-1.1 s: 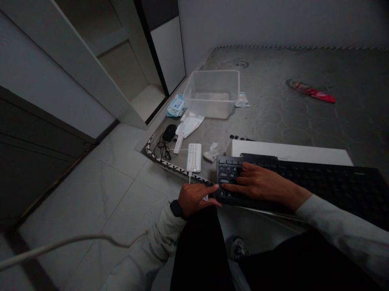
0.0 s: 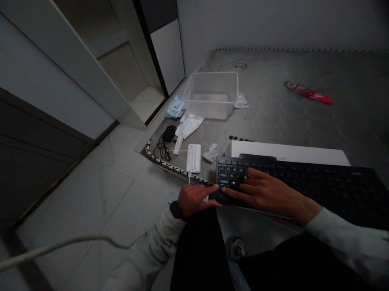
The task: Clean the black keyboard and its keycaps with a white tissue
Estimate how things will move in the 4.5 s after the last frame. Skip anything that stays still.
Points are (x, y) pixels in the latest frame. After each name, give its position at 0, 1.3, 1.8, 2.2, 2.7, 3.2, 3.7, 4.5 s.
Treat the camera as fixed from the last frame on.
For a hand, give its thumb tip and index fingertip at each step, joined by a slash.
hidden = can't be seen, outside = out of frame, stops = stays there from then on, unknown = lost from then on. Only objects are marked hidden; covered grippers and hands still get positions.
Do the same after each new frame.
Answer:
left hand: (220, 207)/(217, 188) (223, 201)/(219, 186) (221, 199)/(218, 186) (213, 188)/(219, 185) (212, 188)/(220, 185) (213, 187)/(219, 186) (214, 189)/(222, 186) (215, 191)/(224, 186)
right hand: (242, 192)/(226, 190) (253, 244)/(239, 241) (255, 244)/(241, 240) stops

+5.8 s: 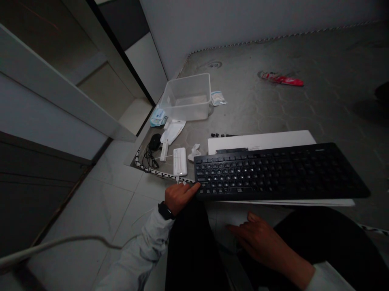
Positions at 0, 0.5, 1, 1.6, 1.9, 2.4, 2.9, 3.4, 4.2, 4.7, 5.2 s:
black keycap: hidden hidden hidden hidden hidden hidden hidden (198, 188) (198, 188) (197, 190) (199, 199)
right hand: (240, 234)/(228, 231) (240, 234)/(227, 231) (240, 234)/(227, 232) (225, 217)/(216, 208) (206, 201)/(202, 193) (204, 199)/(200, 190) (200, 199)/(199, 189) (197, 197)/(197, 187) (197, 200)/(198, 189) (198, 201)/(198, 189) (204, 209)/(204, 197)

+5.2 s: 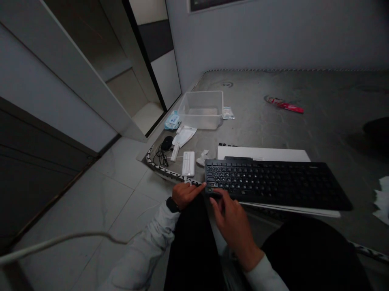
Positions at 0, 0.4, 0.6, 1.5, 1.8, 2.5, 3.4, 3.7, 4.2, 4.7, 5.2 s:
white tissue: hidden (192, 203) (216, 217) (272, 239) (289, 261) (294, 266) (281, 262) (275, 265) (271, 255) (267, 251) (274, 257)
black keycap: (211, 192) (248, 213) (250, 221) (283, 239) hidden hidden hidden hidden hidden hidden hidden
left hand: (198, 188)/(204, 184) (188, 191)/(187, 180) (209, 209)/(203, 193) (282, 250)/(254, 210) (282, 277)/(293, 266) (308, 279)/(290, 239) (291, 267)/(278, 244) (282, 264)/(278, 245) (277, 258)/(272, 242) (274, 253)/(262, 240) (279, 258)/(277, 243)
right hand: (215, 201)/(214, 192) (245, 211)/(242, 206) (244, 223)/(251, 208) (289, 251)/(273, 226) (298, 249)/(278, 223) (284, 257)/(275, 233) (300, 263)/(270, 230) (286, 266)/(265, 241) (282, 255)/(266, 236) (280, 255)/(264, 237) (287, 255)/(266, 228)

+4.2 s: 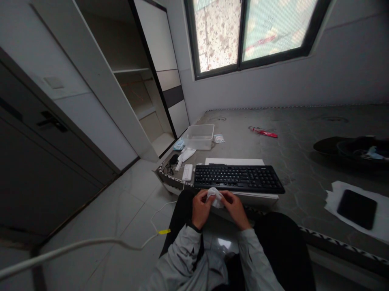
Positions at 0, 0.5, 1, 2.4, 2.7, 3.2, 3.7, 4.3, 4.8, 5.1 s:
left hand: (214, 195)/(216, 192) (215, 195)/(214, 195) (217, 198)/(220, 194) (217, 198)/(219, 192) (216, 197)/(218, 194) (216, 197)/(216, 196) (217, 199)/(216, 199) (219, 201)/(219, 198) (216, 202)/(218, 199) (215, 203)/(217, 203)

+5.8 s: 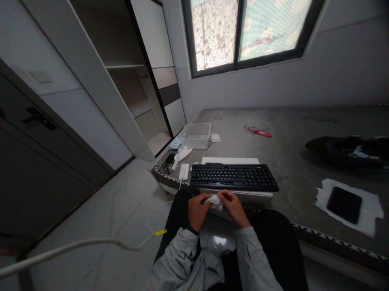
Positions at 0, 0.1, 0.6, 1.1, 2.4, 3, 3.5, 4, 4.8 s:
white tissue: (215, 201) (215, 201) (214, 202) (213, 201) (221, 202) (225, 202) (223, 196) (219, 196) (203, 193)
black keycap: hidden hidden hidden hidden (212, 197) (211, 192) (211, 194) (209, 190) (192, 176)
left hand: (214, 200)/(215, 196) (213, 199)/(214, 195) (213, 198)/(213, 201) (211, 196)/(213, 195) (219, 201)/(217, 194) (209, 194)/(210, 189) (209, 194)/(207, 190) (209, 193)/(207, 192) (192, 176)/(190, 172)
right hand: (218, 195)/(218, 197) (220, 193)/(217, 194) (215, 198)/(213, 193) (219, 194)/(215, 191) (217, 193)/(216, 195) (224, 193)/(222, 187) (215, 193)/(214, 194) (211, 194)/(213, 197) (198, 190)/(196, 191)

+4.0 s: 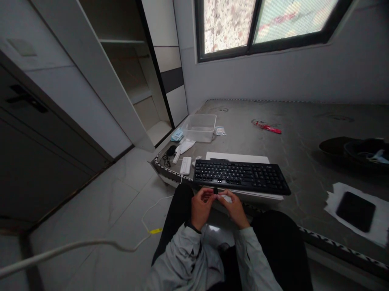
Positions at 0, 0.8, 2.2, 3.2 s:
white tissue: (227, 198) (208, 193) hidden hidden
black keycap: (216, 191) (195, 173) (197, 175) (198, 175)
left hand: (216, 195)/(214, 193) (196, 172)/(194, 168) (196, 172)/(195, 174) (196, 172)/(196, 177)
right hand: (218, 196)/(219, 198) (202, 189)/(200, 190) (204, 182)/(200, 175) (204, 182)/(200, 176)

